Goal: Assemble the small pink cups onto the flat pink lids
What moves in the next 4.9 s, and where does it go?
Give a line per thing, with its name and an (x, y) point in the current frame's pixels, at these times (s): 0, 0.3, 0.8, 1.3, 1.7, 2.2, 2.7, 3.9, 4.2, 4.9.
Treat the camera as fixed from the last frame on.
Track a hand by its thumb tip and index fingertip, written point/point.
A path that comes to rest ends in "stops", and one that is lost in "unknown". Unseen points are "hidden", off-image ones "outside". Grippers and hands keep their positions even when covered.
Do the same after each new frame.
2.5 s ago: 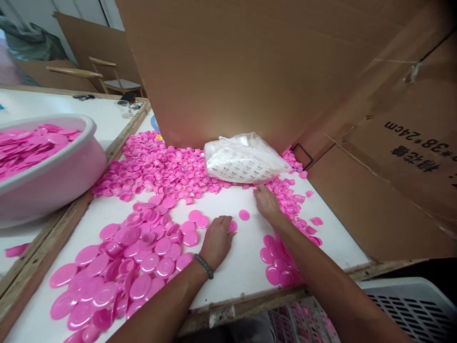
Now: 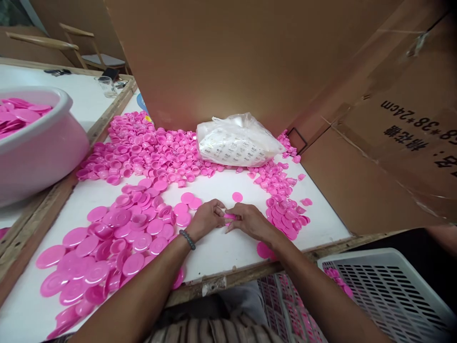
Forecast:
flat pink lid: (229, 217) (229, 217) (230, 219) (214, 215) (201, 211) (201, 211) (201, 211) (201, 211) hidden hidden
flat pink lid: (237, 197) (237, 197) (237, 197) (237, 197) (237, 195) (236, 196) (231, 212) (230, 220) (229, 219) (231, 223)
left hand: (232, 222)/(226, 212) (231, 221)/(222, 213) (225, 220)/(223, 214) (219, 207)/(222, 208) (239, 216)/(239, 214) (234, 213)/(238, 209) (229, 215)/(228, 208) (233, 220)/(226, 215) stops
right hand: (227, 230)/(229, 226) (226, 228)/(227, 225) (225, 221)/(223, 214) (262, 184)/(265, 189) (241, 195)/(238, 200) (241, 203)/(234, 199) (232, 204)/(230, 215) (232, 224)/(228, 221) (231, 222)/(231, 222) (227, 231)/(228, 224)

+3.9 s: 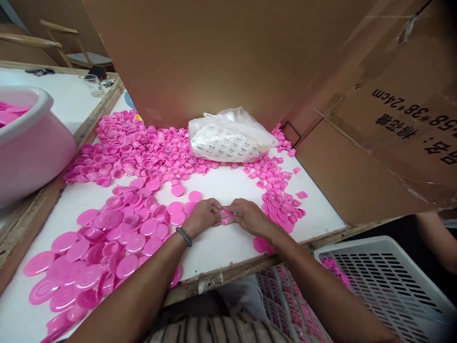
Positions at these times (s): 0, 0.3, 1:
right hand: (228, 219)/(224, 217) (228, 218)/(228, 218) (223, 227)/(225, 220)

